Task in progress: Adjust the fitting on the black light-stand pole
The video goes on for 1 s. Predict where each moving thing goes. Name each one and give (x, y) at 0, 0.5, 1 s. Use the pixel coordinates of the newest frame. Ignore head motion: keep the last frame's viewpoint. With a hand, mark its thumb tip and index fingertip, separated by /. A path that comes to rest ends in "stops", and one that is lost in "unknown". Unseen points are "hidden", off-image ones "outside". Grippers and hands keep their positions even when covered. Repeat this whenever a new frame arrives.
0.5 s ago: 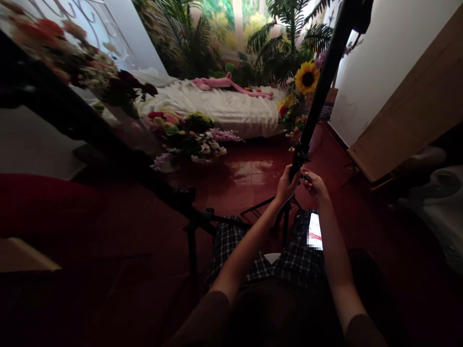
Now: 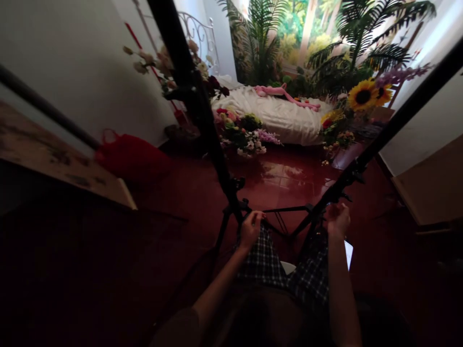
left hand: (265, 220)/(270, 222) (211, 159)/(220, 161) (218, 162)/(226, 168)
right hand: (344, 200)/(342, 202) (266, 192)/(267, 197) (239, 179)/(241, 186)

